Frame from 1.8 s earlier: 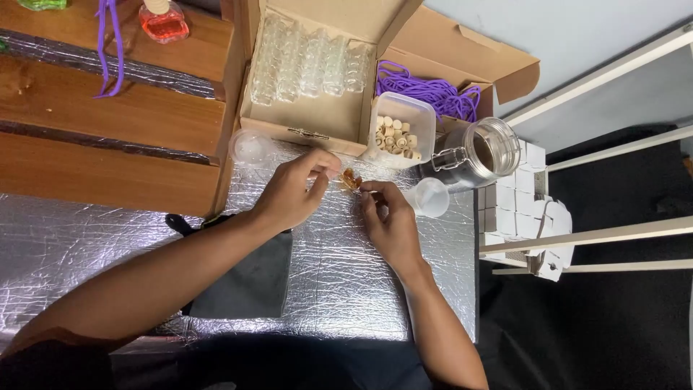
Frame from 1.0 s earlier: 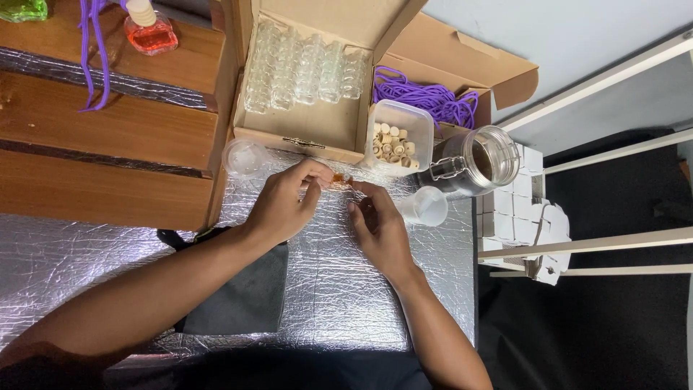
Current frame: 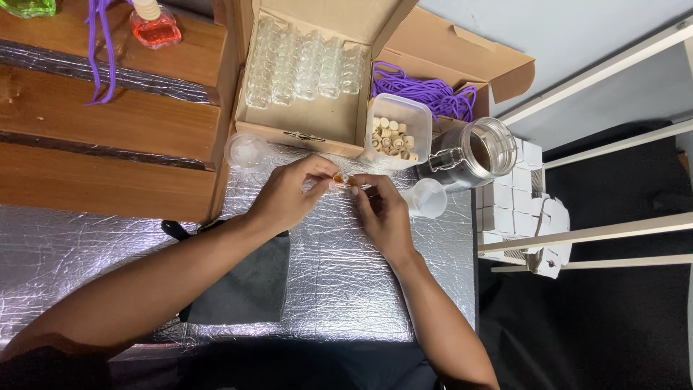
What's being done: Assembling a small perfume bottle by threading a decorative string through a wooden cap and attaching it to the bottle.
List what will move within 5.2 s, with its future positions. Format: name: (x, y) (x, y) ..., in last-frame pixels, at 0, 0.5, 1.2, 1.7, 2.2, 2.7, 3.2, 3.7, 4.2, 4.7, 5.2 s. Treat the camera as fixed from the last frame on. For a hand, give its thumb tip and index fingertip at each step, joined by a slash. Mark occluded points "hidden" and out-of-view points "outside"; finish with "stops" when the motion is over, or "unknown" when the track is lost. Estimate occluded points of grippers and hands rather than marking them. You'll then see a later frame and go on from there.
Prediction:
small glass bottle of amber perfume: (340, 180) (345, 189) (345, 188) (343, 181) (347, 227) (343, 237) (340, 251) (336, 256) (335, 260) (339, 248) (337, 256)
left hand: (330, 181)/(336, 172) (339, 185)/(349, 166) (339, 183)/(358, 163) (332, 178)/(350, 160) (344, 221)/(362, 218) (343, 234)/(363, 227) (342, 249)/(361, 245) (337, 252)/(359, 246) (335, 255)/(357, 248) (338, 242)/(357, 234) (338, 248)/(359, 242)
right hand: (355, 188)/(354, 181) (358, 192)/(353, 189) (371, 184)/(362, 186) (360, 188)/(354, 193) (359, 188)/(354, 193) (360, 188)/(354, 193) (357, 188)/(353, 193) (358, 187)/(352, 192) (373, 185)/(366, 186) (399, 177)/(391, 179) (410, 151)/(404, 148)

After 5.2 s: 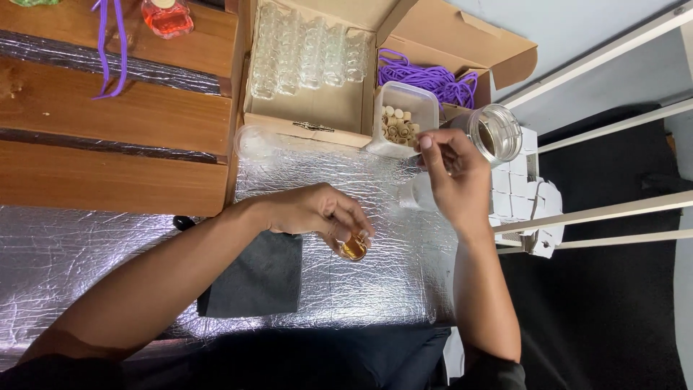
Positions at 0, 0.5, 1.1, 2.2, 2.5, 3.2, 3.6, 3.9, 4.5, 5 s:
small glass bottle of amber perfume: (354, 247) (354, 244) (356, 241) (357, 216) (353, 183) (355, 239) (356, 190) (352, 168) (351, 168) (359, 189)
ribbed wooden bottle cap: hidden hidden hidden (388, 193) (394, 189) (397, 189) stops
left hand: (355, 239)/(374, 232) (353, 235)/(373, 229) (356, 234)/(375, 226) (354, 206)/(369, 203) (348, 178)/(365, 171) (358, 229)/(377, 228) (348, 185)/(367, 176) (343, 167)/(359, 152) (342, 167)/(357, 152) (351, 186)/(369, 173)
right hand: (424, 142)/(417, 138) (405, 116)/(401, 112) (401, 118)/(393, 108) (386, 205)/(383, 184) (389, 200)/(390, 180) (393, 197)/(398, 175) (393, 193)/(399, 169) (395, 193)/(409, 165) (389, 193)/(402, 172) (390, 194)/(404, 174)

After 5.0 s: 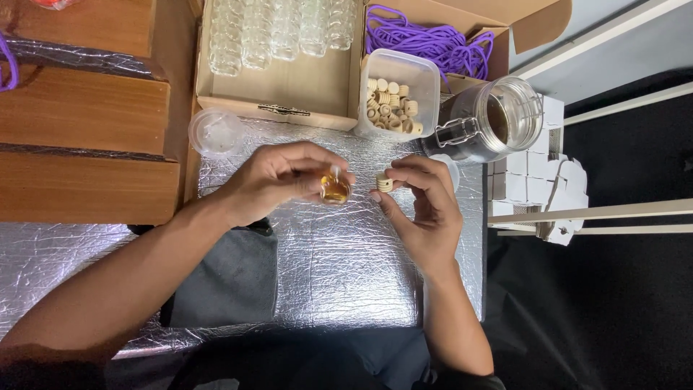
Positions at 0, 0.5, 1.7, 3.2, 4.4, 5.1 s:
small glass bottle of amber perfume: (335, 187) (335, 186) (330, 173) (326, 251) (333, 215) (332, 227)
ribbed wooden bottle cap: (384, 183) (384, 182) (386, 184) (387, 183) (355, 180) (369, 173)
left hand: (325, 185)/(347, 168) (328, 186)/(349, 171) (318, 173)/(340, 151) (328, 245)/(347, 243) (329, 207)/(353, 197) (329, 217)/(354, 210)
right hand: (374, 192)/(389, 170) (374, 190)/(390, 171) (377, 190)/(388, 173) (381, 191)/(396, 179) (353, 188)/(347, 170) (368, 180)/(367, 168)

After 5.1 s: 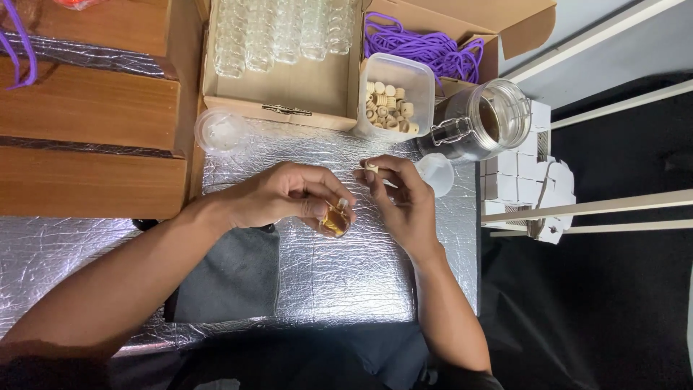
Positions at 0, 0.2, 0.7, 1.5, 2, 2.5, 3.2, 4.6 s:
small glass bottle of amber perfume: (336, 220) (337, 196) (336, 207) (329, 164) (324, 153) (335, 215) (336, 219) (340, 197)
ribbed wooden bottle cap: (370, 169) (373, 160) (367, 170) (359, 178) (360, 186) (358, 191) (355, 197) (355, 197)
small wooden bead: hidden hidden hidden hidden (348, 176) (348, 176) (350, 159) (350, 162)
left hand: (332, 210)/(356, 205) (329, 191)/(351, 182) (332, 203)/(352, 193) (316, 162)/(338, 142) (310, 152)/(330, 129) (329, 206)/(354, 199) (332, 215)/(357, 204) (331, 193)/(355, 178)
right hand: (369, 177)/(368, 166) (371, 175)/(370, 163) (369, 175)/(364, 162) (356, 183)/(350, 168) (352, 189)/(351, 177) (360, 177)/(351, 165) (358, 167)/(350, 158) (460, 54)/(455, 62)

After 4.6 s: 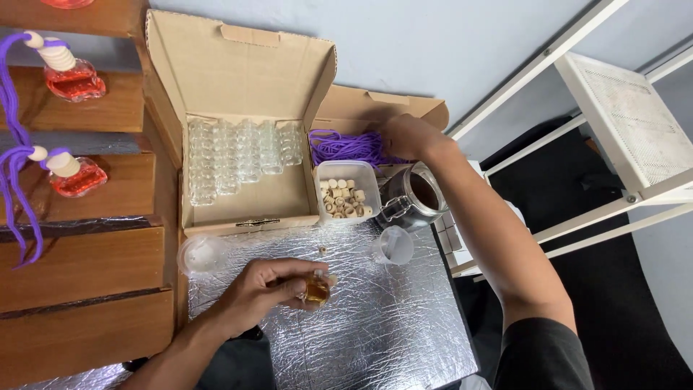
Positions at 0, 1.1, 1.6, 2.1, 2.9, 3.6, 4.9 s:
small glass bottle of amber perfume: (316, 288) (297, 260) (312, 289) (315, 299) (294, 249) (289, 254) (289, 254)
ribbed wooden bottle cap: (331, 283) (331, 283) (331, 283) (331, 283) (331, 283) (329, 278) (310, 268)
single purple cord: hidden (347, 279) (328, 364) (328, 360) stops
left hand: (308, 287)/(326, 268) (286, 261)/(300, 238) (306, 285)/(326, 269) (311, 295)/(331, 281) (278, 260)/(300, 241) (275, 258)/(297, 240) (306, 274)/(311, 256)
right hand: (389, 145)/(387, 150) (352, 307)/(343, 305) (345, 331)/(341, 325) (339, 275)/(333, 272) (339, 275)/(336, 267) (328, 289)/(324, 274) (335, 268)/(334, 262)

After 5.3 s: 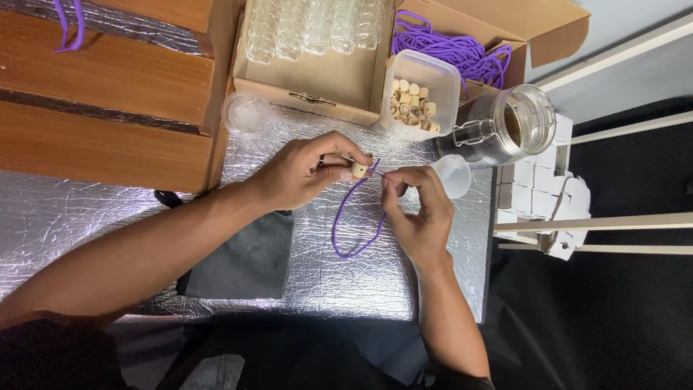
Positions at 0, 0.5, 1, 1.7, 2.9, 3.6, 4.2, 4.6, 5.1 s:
ribbed wooden bottle cap: (358, 170) (358, 172) (359, 173) (359, 182) (360, 184) (367, 172) (365, 181) (369, 182) (377, 179)
left hand: (350, 169)/(364, 156) (349, 172)/(364, 159) (349, 177)/(362, 163) (356, 194)/(360, 173) (358, 196)/(363, 178) (351, 172)/(355, 167) (350, 182)/(351, 178) (346, 179)/(349, 177) (339, 173)/(344, 172)
right hand: (387, 178)/(388, 174) (381, 182)/(381, 178) (381, 182)/(381, 180) (366, 183)/(363, 175) (369, 182)/(363, 182) (376, 177)/(374, 169) (359, 189)/(361, 168) (360, 190)/(365, 173) (369, 186)/(372, 170)

